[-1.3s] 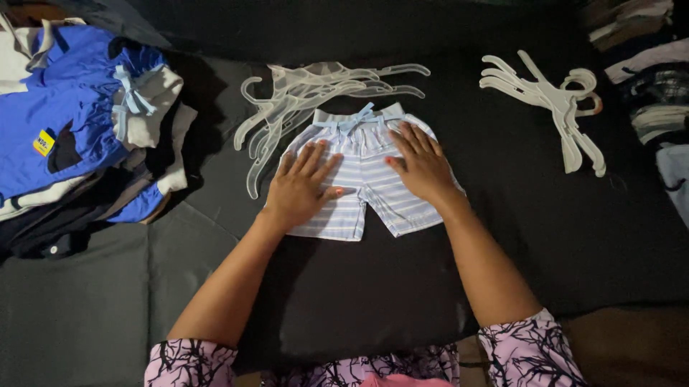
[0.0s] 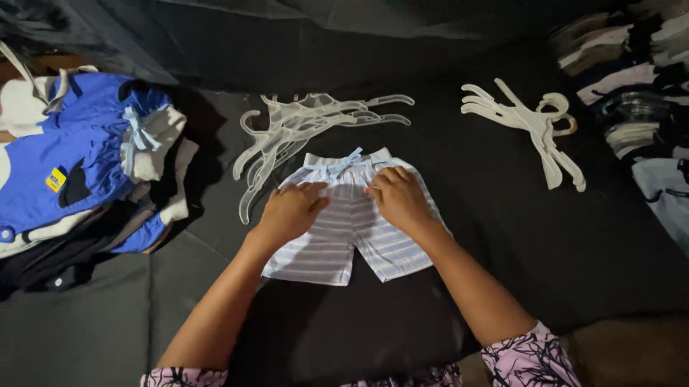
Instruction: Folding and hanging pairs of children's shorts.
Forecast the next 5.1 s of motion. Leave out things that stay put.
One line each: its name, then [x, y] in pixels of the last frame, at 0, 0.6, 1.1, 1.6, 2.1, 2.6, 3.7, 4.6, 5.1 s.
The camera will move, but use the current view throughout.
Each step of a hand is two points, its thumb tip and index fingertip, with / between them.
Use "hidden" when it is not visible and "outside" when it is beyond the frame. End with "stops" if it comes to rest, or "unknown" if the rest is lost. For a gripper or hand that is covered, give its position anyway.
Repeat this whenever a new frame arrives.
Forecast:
left hand: [326, 202]/[326, 187] [332, 177]/[329, 175] [294, 156]/[294, 160] [307, 150]/[308, 133] [335, 173]/[331, 166] [336, 175]/[332, 171] [358, 210]/[383, 189] [322, 186]/[327, 177] [328, 174]/[331, 164]
right hand: [370, 191]/[374, 188] [361, 156]/[352, 149] [404, 127]/[400, 130] [382, 127]/[392, 111] [360, 161]/[356, 152] [360, 165]/[354, 156] [402, 120]/[393, 121] [385, 202]/[356, 177] [390, 181]/[368, 157]

